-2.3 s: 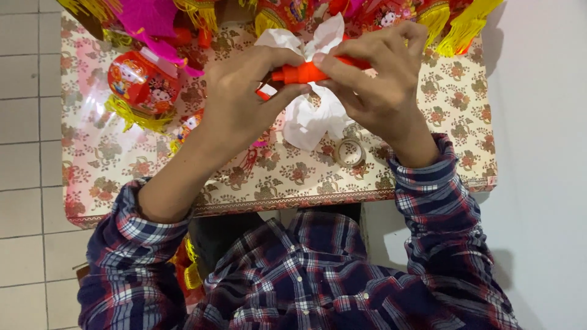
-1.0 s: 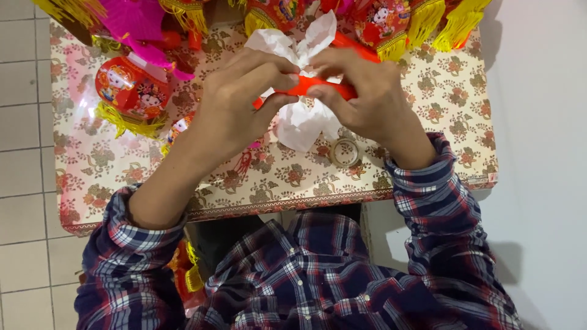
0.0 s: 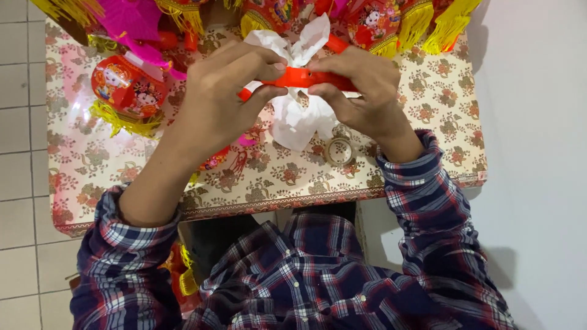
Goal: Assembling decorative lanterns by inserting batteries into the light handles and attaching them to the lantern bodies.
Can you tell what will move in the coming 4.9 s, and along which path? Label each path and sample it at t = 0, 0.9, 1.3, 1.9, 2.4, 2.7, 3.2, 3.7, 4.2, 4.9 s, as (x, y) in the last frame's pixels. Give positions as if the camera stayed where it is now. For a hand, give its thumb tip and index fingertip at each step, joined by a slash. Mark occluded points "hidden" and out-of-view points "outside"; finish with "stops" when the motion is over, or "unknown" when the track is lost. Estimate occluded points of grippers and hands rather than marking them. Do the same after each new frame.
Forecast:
red lantern with pink roof and yellow fringe: (215, 156) (215, 156) (215, 156) (215, 156) (215, 156) (215, 156) (215, 156) (201, 144) (209, 113) (238, 56)
red plastic light handle: (310, 79) (312, 75) (312, 77) (306, 78) (307, 75) (305, 80) (301, 81) (296, 75) (304, 65) (345, 43)
left hand: (288, 87)/(274, 80) (284, 79)/(269, 64) (282, 80)/(271, 68) (283, 86)/(272, 70) (282, 81)/(270, 65) (284, 86)/(275, 60) (281, 82)/(269, 69) (243, 65)/(204, 49) (235, 142)/(191, 90) (211, 80)/(223, 23)
right hand: (307, 92)/(314, 68) (301, 88)/(320, 66) (319, 75)/(308, 66) (307, 83)/(306, 73) (302, 86)/(306, 67) (308, 81)/(302, 79) (310, 78)/(306, 87) (307, 72)/(294, 88) (316, 66)/(293, 67) (349, 64)/(329, 53)

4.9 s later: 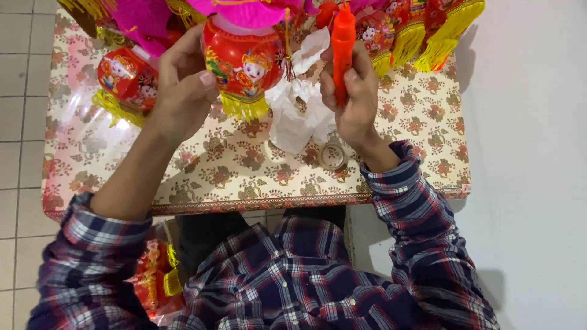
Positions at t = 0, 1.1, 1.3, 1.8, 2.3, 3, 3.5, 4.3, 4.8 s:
red lantern with pink roof and yellow fringe: (243, 55) (246, 70) (241, 64) (199, 110) (193, 108) stops
red plastic light handle: (342, 53) (340, 56) (333, 61) (329, 92) (313, 114) (303, 111) (299, 107) stops
left hand: (216, 76)/(230, 26) (221, 86)/(226, 37) (218, 81)/(226, 37) (207, 137)/(181, 77) (180, 123)/(189, 97) (295, 119)/(275, 102) (292, 115)/(280, 95) stops
right hand: (344, 72)/(326, 61) (354, 66)/(320, 76) (347, 63)/(319, 89) (330, 98)/(313, 95) (316, 110)/(307, 111) (300, 114)/(302, 102) (306, 106)/(302, 98) (303, 111)/(304, 97) (301, 110)/(303, 97)

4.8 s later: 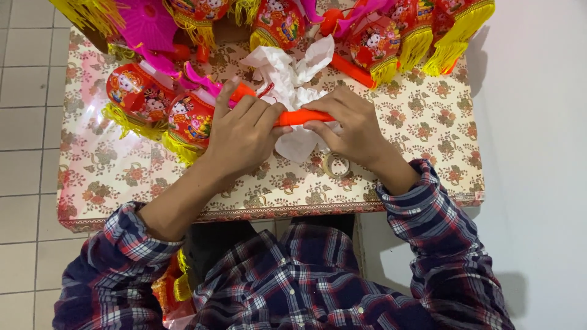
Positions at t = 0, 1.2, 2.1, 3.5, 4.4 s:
red plastic light handle: (303, 116) (302, 124) (302, 130) (307, 142) (315, 141)
blue and white AA battery: hidden hidden (313, 127) hidden (333, 164)
left hand: (296, 125)/(281, 108) (297, 130)/(281, 114) (299, 137)/(289, 122) (294, 138)/(287, 132) (298, 156)/(288, 132)
right hand: (304, 121)/(306, 108) (298, 129)/(298, 115) (305, 136)/(302, 114) (325, 142)/(315, 133) (359, 115)/(330, 126)

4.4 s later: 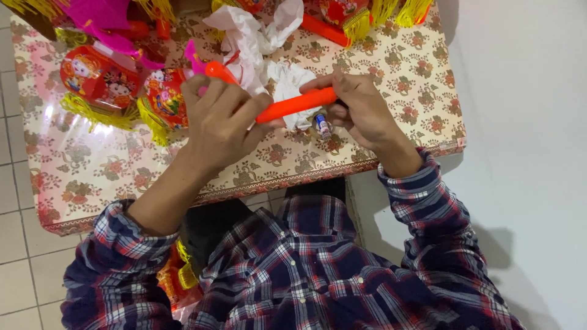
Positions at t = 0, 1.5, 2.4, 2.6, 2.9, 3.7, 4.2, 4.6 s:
red plastic light handle: (295, 105) (388, 34) (282, 85) (285, 84) (274, 95) (276, 94) (281, 78) (277, 67)
left hand: (280, 121)/(266, 99) (262, 117)/(256, 96) (265, 97)/(253, 87) (266, 99)/(253, 87) (265, 101)/(259, 95) (267, 98)/(263, 95) (258, 90)/(244, 78) (250, 84)/(233, 74)
right hand: (336, 72)/(309, 89) (399, 37)/(362, 33) (285, 69)/(268, 77) (282, 73)/(266, 80) (276, 105)/(268, 80) (282, 101)/(272, 80) (289, 87)/(291, 68) (311, 64)/(312, 49)

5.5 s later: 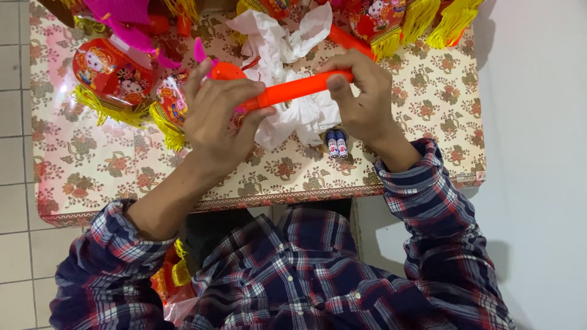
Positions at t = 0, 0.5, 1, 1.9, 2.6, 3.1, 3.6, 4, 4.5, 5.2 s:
red lantern with pink roof and yellow fringe: (174, 98) (174, 98) (174, 98) (197, 132) (195, 78) (215, 62) (252, 63) (264, 81) (265, 74) (268, 68)
red plastic light handle: (301, 88) (297, 98) (296, 120) (298, 80) hidden hidden (235, 120) (247, 132) (244, 125) (237, 125)
crumpled white tissue: (284, 70) (284, 70) (284, 70) (284, 70) (277, 110) (287, 68) (284, 101) (307, 68) (342, 35) (306, 26)
left hand: (274, 106)/(258, 92) (277, 110)/(264, 94) (289, 134)/(282, 114) (198, 133)/(185, 94) (126, 59)/(193, 18) (185, 51)/(203, 19) (253, 93)/(245, 63) (269, 105)/(261, 65) (268, 93)/(256, 69) (258, 92)/(261, 90)
right hand: (334, 81)/(322, 73) (296, 113)/(298, 87) (307, 112)/(314, 137) (317, 87)/(300, 80) (258, 101)/(257, 68) (265, 103)/(259, 74) (272, 124)/(278, 100) (289, 82)/(298, 60) (367, 33)/(355, 9) (297, 70)/(298, 25)

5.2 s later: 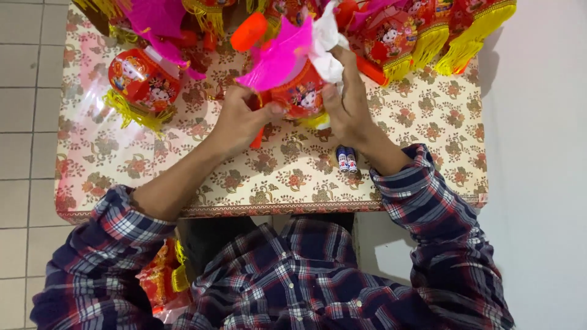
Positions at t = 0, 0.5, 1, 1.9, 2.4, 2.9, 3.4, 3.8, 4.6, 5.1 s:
red lantern with pink roof and yellow fringe: (295, 84) (308, 78) (297, 98) (292, 86) (287, 80) (285, 90) (292, 95) (302, 114) (252, 75) (364, 47)
red plastic light handle: (258, 134) (276, 125) (260, 142) (238, 68) (238, 70) (245, 81) (255, 80) (278, 103) (228, 146) (322, 129)
crumpled white tissue: (327, 48) (343, 54) (325, 71) (358, 59) (322, 67) (335, 63) (348, 53) (327, 55) (304, 111) (339, 141)
left hand: (282, 105)/(283, 103) (281, 97)/(288, 103) (287, 124)/(282, 116) (281, 100)/(275, 82) (268, 92)/(269, 74) (262, 102)/(271, 85) (260, 109)/(278, 72) (281, 123)/(307, 99) (216, 65)/(232, 64) (344, 62)/(336, 5)
right hand: (322, 88)/(323, 47) (301, 119)/(323, 52) (300, 150)/(315, 67) (347, 82)/(360, 65) (312, 95)/(323, 80) (323, 87)/(326, 79) (335, 81)/(337, 74) (327, 84)/(331, 78) (294, 106)/(305, 85) (354, 82)/(405, 12)

